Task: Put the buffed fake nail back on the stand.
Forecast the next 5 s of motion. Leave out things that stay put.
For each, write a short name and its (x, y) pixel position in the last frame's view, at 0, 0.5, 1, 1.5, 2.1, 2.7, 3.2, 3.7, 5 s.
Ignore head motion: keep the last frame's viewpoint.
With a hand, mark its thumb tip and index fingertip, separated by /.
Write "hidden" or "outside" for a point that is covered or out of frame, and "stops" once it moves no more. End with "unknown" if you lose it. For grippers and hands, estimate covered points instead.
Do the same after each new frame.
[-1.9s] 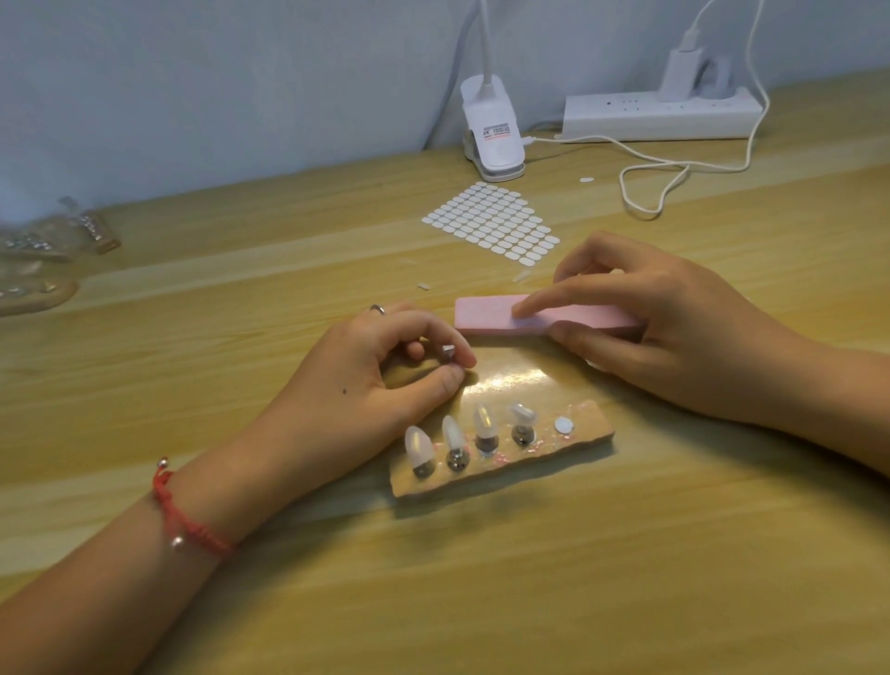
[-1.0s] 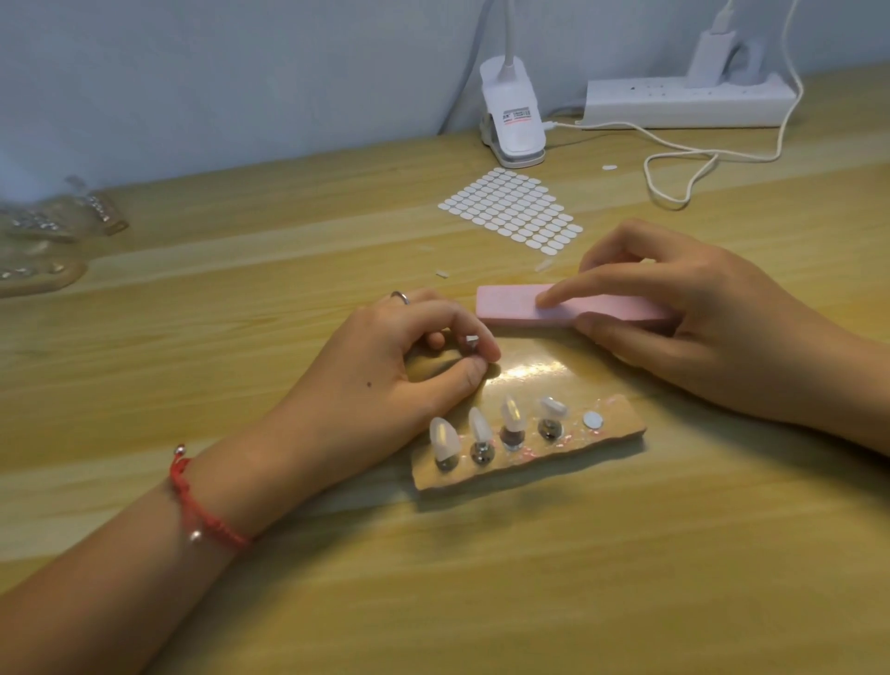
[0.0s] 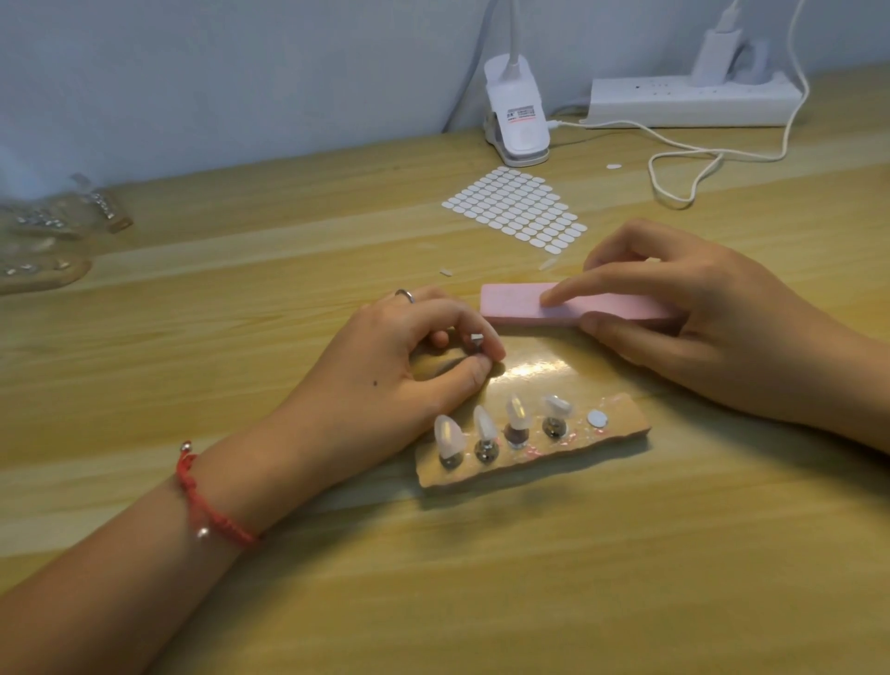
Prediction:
fake nail on metal holder: (476, 342) (476, 342) (476, 344) (476, 342) (469, 341) (476, 344) (473, 341) (460, 319) (478, 347)
left hand: (496, 363)/(509, 361) (497, 363)/(511, 361) (497, 364)/(511, 361) (496, 362)/(509, 360) (491, 360)/(506, 354) (495, 367)/(506, 341) (492, 366)/(506, 338) (479, 339)/(486, 308) (482, 364)/(497, 351)

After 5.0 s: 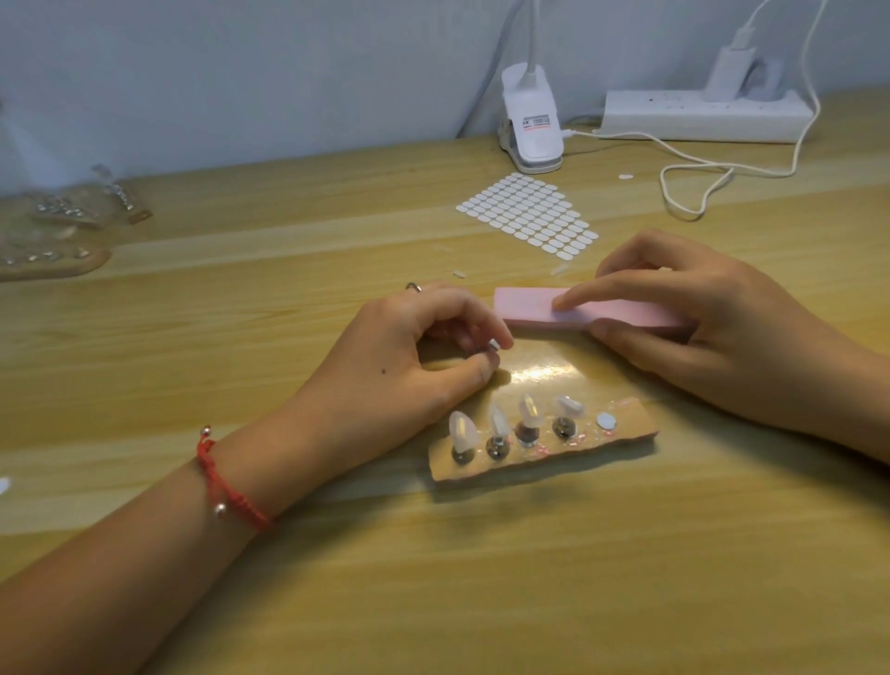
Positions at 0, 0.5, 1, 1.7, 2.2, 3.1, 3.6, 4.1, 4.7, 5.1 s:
fake nail on metal holder: (491, 348) (492, 348) (475, 357) stops

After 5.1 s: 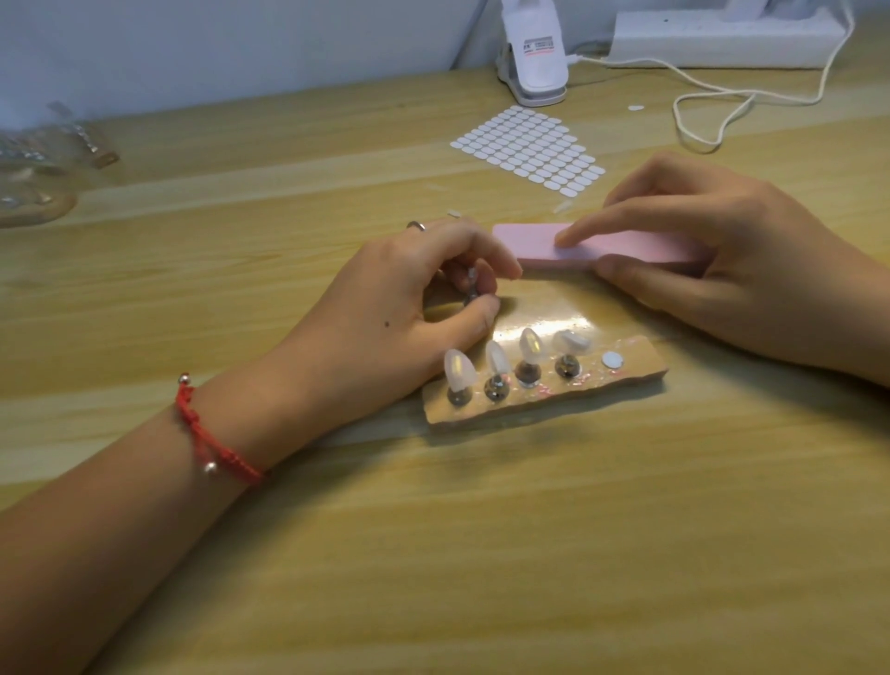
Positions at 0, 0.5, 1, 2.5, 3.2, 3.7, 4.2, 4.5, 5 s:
left hand: (496, 300)/(513, 278) (496, 304)/(515, 296) (497, 302)/(517, 305) stops

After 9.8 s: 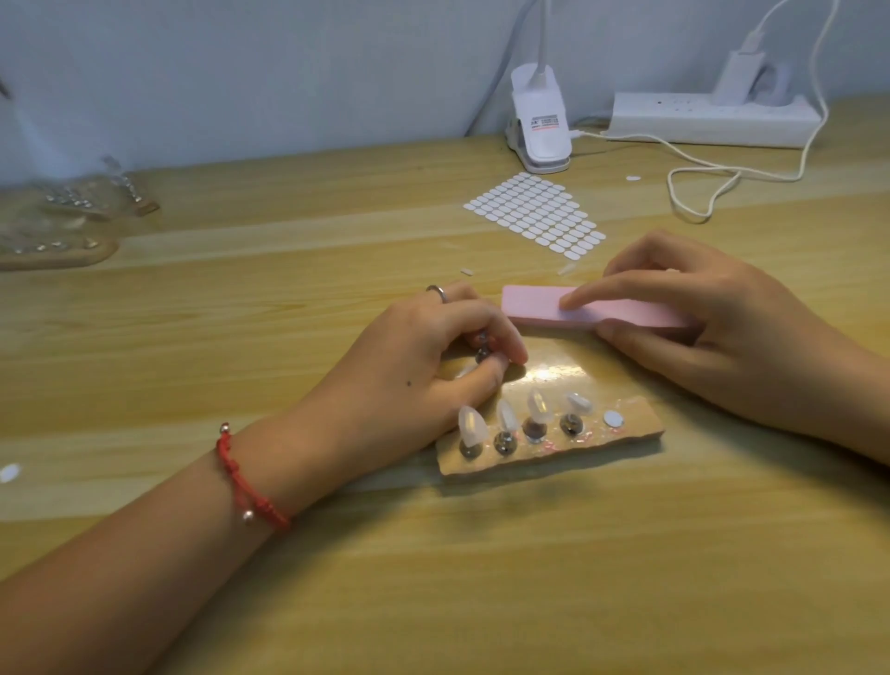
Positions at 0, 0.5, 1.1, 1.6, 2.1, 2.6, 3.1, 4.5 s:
pink nail buffer block: (602, 310) (602, 310) (602, 310) (609, 299) (619, 274) (576, 287) (574, 279) (657, 270)
fake nail on metal holder: (483, 353) (481, 356) (481, 355) (468, 338) (480, 328) (474, 291) (482, 286) (636, 403)
left hand: (507, 362)/(530, 362) (505, 360)/(527, 363) (504, 360)/(526, 362) (497, 348)/(517, 345) (492, 338)/(497, 298) (486, 288)/(420, 253) (482, 295)/(418, 249) (453, 291)/(424, 240)
right hand: (606, 326)/(563, 306) (598, 318)/(566, 308) (608, 327)/(565, 306) (614, 317)/(575, 290) (625, 289)/(592, 259) (606, 305)/(553, 272) (595, 298)/(559, 262) (640, 329)/(601, 299)

